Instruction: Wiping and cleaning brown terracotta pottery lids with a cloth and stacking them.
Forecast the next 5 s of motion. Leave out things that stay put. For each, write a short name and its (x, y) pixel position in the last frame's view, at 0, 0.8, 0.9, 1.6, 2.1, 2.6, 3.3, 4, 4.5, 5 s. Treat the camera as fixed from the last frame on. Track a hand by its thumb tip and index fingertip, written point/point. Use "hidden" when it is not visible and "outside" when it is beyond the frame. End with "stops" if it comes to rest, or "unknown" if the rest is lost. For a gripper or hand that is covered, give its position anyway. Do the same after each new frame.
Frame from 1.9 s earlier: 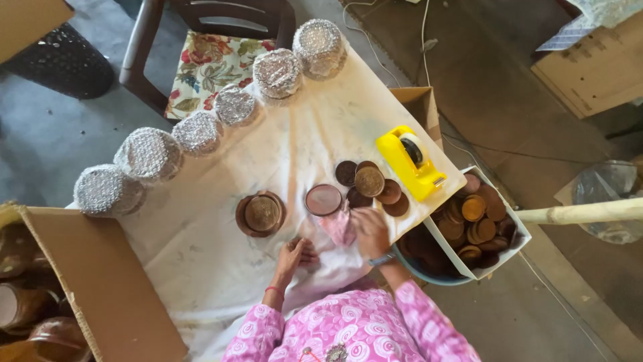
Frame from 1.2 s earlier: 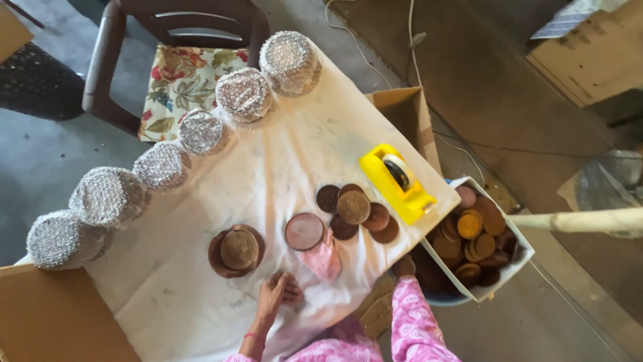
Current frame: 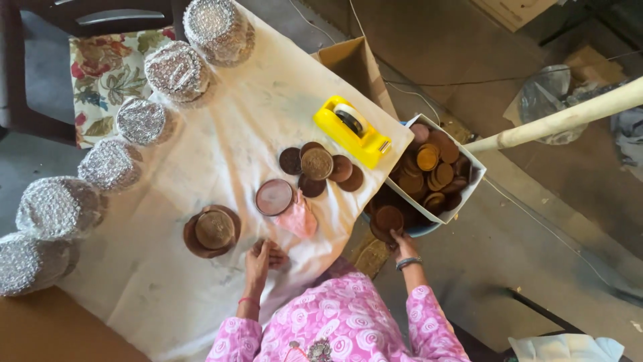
brown terracotta lid: (388, 221) (347, 192) (310, 187) (277, 155) stops
left hand: (268, 240)/(276, 246) (262, 235)/(272, 241) (260, 236)/(269, 241) (264, 245)/(273, 250) (280, 256)/(288, 262) (286, 258)/(295, 266) (276, 253)/(283, 261) (274, 255)/(282, 263) (282, 253)/(290, 262) (285, 251)/(292, 260)
right hand: (392, 229)/(395, 226) (358, 194)/(357, 193) (321, 191)/(320, 190) (388, 220)/(388, 226) (372, 201)/(375, 189) (367, 178)/(369, 170) (389, 221)/(388, 220) (396, 230)/(401, 227) (403, 211)/(409, 208) (408, 211)/(413, 214)

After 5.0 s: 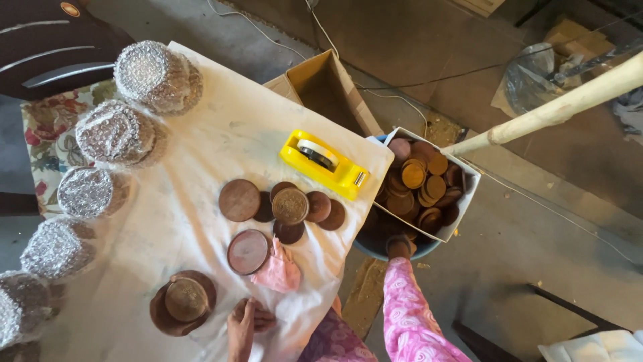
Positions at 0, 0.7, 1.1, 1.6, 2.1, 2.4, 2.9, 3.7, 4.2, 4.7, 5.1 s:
pink wiping cloth: (277, 271) (277, 271) (277, 271) (266, 275) (297, 251) (285, 256) (298, 256) outside (159, 329) (190, 330) (173, 340)
patterned tan terracotta lid: hidden (344, 251) (233, 259) (213, 243) (214, 239) (221, 226) (168, 326) outside outside outside outside
left hand: (251, 300)/(261, 307) (241, 301)/(251, 301) (238, 327)/(247, 320) (225, 321)/(233, 314) (243, 253)/(201, 236) (253, 226)/(207, 206) (147, 330)/(175, 292) outside outside outside outside
right hand: (382, 230)/(389, 232) (351, 261)/(356, 260) (251, 265)/(242, 258) (259, 300)/(250, 279) (296, 274)/(288, 260) (277, 288)/(265, 268) (279, 286)/(276, 274) outside outside outside/(150, 361) outside

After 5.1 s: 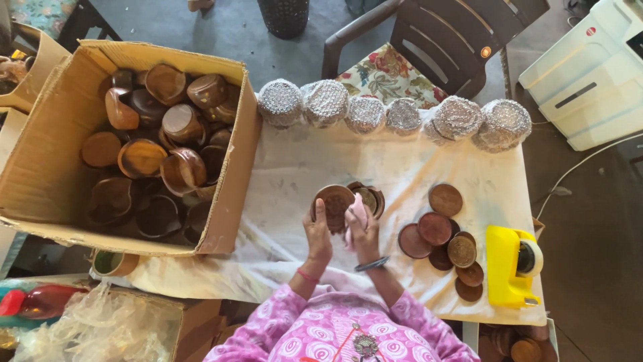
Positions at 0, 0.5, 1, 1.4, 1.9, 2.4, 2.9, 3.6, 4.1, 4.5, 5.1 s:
pink wiping cloth: (355, 217) (374, 213) (347, 229) (334, 196) (332, 219) (328, 225) (319, 225) (343, 229) (365, 212) (365, 220) (338, 225)
patterned tan terracotta lid: (335, 208) (348, 216) (335, 215) (329, 221) (334, 215) (325, 210) (324, 210) (326, 203) (341, 212) (340, 212) (332, 214)
left hand: (320, 203)/(331, 200) (332, 203)/(338, 200) (311, 196)/(340, 190) (309, 200)/(340, 193) (322, 200)/(341, 198) (306, 198)/(329, 187) (302, 198)/(330, 188) (310, 197)/(315, 183) (329, 204)/(335, 198) (322, 203)/(328, 200) (308, 198)/(334, 188)
right hand: (349, 214)/(348, 210) (366, 212)/(364, 201) (335, 238)/(343, 222) (327, 209)/(327, 193) (330, 228)/(338, 209) (325, 233)/(327, 214) (319, 238)/(316, 221) (343, 216)/(338, 215) (356, 206)/(356, 202) (355, 215)/(356, 214) (331, 232)/(336, 214)

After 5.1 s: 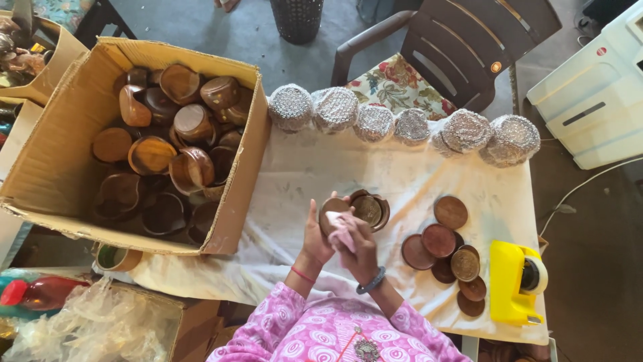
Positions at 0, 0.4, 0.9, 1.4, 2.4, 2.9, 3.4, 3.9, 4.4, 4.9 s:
pink wiping cloth: (342, 229) (341, 210) (354, 263) (386, 276) (389, 275) (390, 277) (391, 279) (394, 279) (350, 228) (313, 233)
brown terracotta lid: (450, 212) (450, 212) (450, 212) (450, 212) (450, 212) (450, 212) (454, 214) (443, 213) (355, 223) (321, 223)
patterned tan terracotta lid: (336, 218) (334, 230) (349, 212) (366, 213) (368, 210) (460, 272) (476, 285) stops
left hand: (312, 201)/(338, 192) (325, 214)/(341, 212) (347, 211)/(347, 205) (367, 231)/(377, 213) (370, 232)/(377, 192) (448, 290)/(476, 259) (449, 232)/(449, 198) (435, 215)/(433, 196) (325, 215)/(354, 214) (298, 218)/(321, 211)
right hand: (334, 236)/(340, 219) (335, 212)/(341, 203) (353, 257)/(347, 253) (384, 267)/(379, 268) (384, 269)/(387, 266) (374, 274)/(378, 277) (384, 275)/(392, 270) (392, 277)/(398, 266) (333, 247)/(332, 238) (307, 246)/(304, 234)

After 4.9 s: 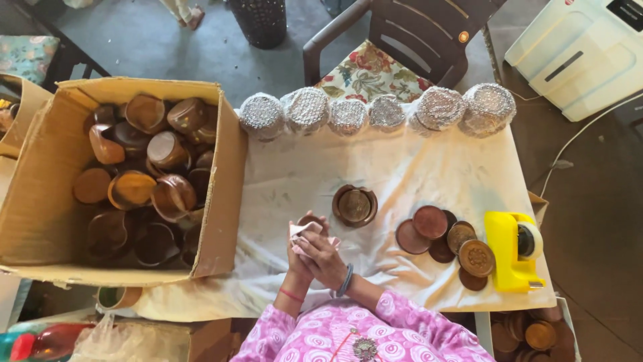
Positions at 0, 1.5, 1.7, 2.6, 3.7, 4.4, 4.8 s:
pink wiping cloth: (306, 236) (346, 243) (334, 218) (396, 241) (400, 253) (397, 255) (395, 257)
brown terracotta lid: (311, 225) (325, 222) (331, 221) (349, 217) (361, 208) (472, 247) (479, 253)
left hand: (290, 224)/(312, 213) (313, 207)/(324, 196) (312, 209)/(341, 199) (338, 208)/(337, 206) (357, 216)/(361, 186) (455, 264)/(477, 225) (417, 240)/(428, 203)
right hand: (303, 250)/(298, 239) (340, 234)/(343, 233) (324, 232)/(325, 218) (394, 230)/(393, 229) (397, 248)/(401, 246) (384, 257)/(396, 253) (391, 255)/(398, 247)

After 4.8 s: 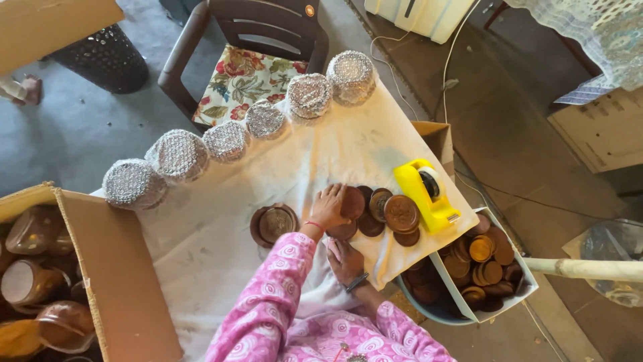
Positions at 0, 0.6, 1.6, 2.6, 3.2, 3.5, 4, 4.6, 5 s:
pink wiping cloth: (333, 249) (348, 251) (260, 246) (298, 245) (265, 238) (305, 252) (333, 252) (332, 256) hidden
reddish-brown terracotta lid: (349, 202) (310, 219) (262, 244) (282, 222) (269, 256) (274, 240) (281, 215) (278, 220) (277, 222)
left hand: (348, 222)/(344, 182) (303, 215)/(305, 205) (241, 239)/(262, 217) (274, 231)/(269, 223) (253, 247)/(277, 234) (293, 257)/(284, 242) (302, 227)/(274, 192) (265, 219)/(258, 208) (349, 237)/(346, 204)
right hand: (328, 250)/(332, 238) (341, 247)/(340, 240) (263, 269)/(251, 253) (294, 229)/(296, 228) (260, 254)/(258, 238) (300, 258)/(297, 248) (329, 250)/(331, 245) (327, 252)/(330, 246) (329, 259)/(332, 253)

